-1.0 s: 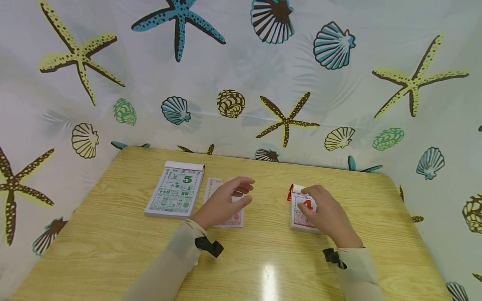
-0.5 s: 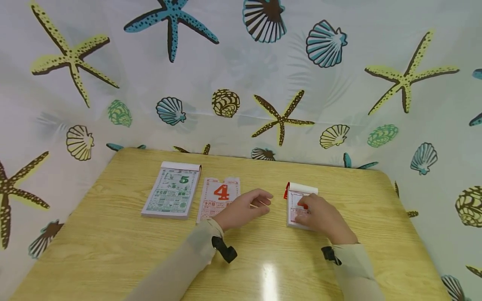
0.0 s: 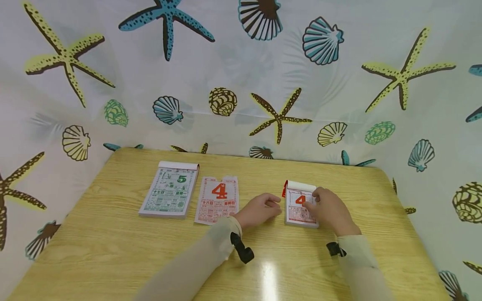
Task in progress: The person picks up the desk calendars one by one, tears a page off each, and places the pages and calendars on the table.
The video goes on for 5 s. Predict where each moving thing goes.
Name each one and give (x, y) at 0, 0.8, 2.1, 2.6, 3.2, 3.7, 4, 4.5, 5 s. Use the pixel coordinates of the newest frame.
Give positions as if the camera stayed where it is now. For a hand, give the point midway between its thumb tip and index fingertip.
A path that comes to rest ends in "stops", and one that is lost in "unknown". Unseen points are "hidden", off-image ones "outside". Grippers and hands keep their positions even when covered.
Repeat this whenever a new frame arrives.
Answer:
small tear-off calendar with red binding: (301, 205) (301, 205) (301, 206) (301, 207) (300, 208) (291, 200) (280, 202) (273, 203) (265, 199)
left hand: (265, 200) (271, 205) (270, 206) (270, 206) (270, 207) (251, 177) (252, 176) (246, 177) (237, 174)
right hand: (289, 196) (291, 203) (292, 197) (290, 187) (290, 185) (283, 176) (273, 177) (267, 177) (262, 179)

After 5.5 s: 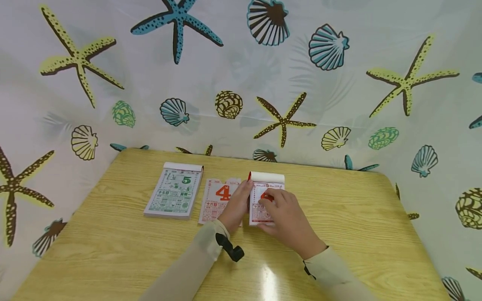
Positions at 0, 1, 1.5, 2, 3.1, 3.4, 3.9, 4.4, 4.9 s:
small tear-off calendar with red binding: (267, 200) (261, 199) (262, 202) (266, 206) (272, 209) stops
small calendar page with red 4: hidden (261, 199) (262, 193) (273, 193) (270, 194) (273, 196) (276, 193) (281, 189) (276, 190)
left hand: (242, 177) (236, 176) (236, 179) (246, 189) stops
right hand: (245, 208) (244, 209) (252, 195) (254, 185) (255, 193) (252, 195) (251, 188) (255, 183) (256, 189)

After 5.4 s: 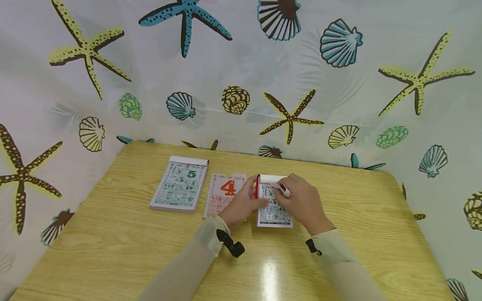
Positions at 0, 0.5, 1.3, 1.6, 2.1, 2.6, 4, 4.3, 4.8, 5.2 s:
small calendar page with red 4: (282, 189) (282, 184) (287, 185) (290, 182) (293, 181) (307, 178) (316, 187) (314, 190) (317, 196) (314, 189)
right hand: (262, 187) (266, 188) (273, 183) (274, 179) (277, 177) (289, 175) (301, 178) (298, 182) (304, 179) (299, 185)

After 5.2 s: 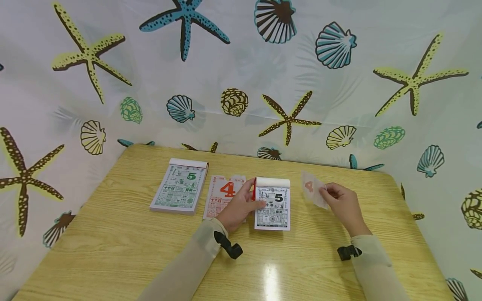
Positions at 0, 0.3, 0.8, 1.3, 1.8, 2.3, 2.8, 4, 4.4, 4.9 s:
small tear-off calendar with red binding: (273, 205) (273, 205) (276, 203) (279, 205) (282, 206) (291, 205) (291, 206) (288, 209) stops
small calendar page with red 4: (313, 189) (308, 193) (312, 199) (321, 203) (325, 204) (329, 203) (330, 204) (334, 189) (328, 199) (328, 205)
left hand: (248, 184) (249, 185) (253, 185) (255, 186) (260, 187) (269, 187) (266, 188) (262, 205) stops
right hand: (298, 186) (297, 189) (301, 191) (309, 194) (312, 194) (317, 193) (318, 193) (318, 185) (310, 203) (307, 212)

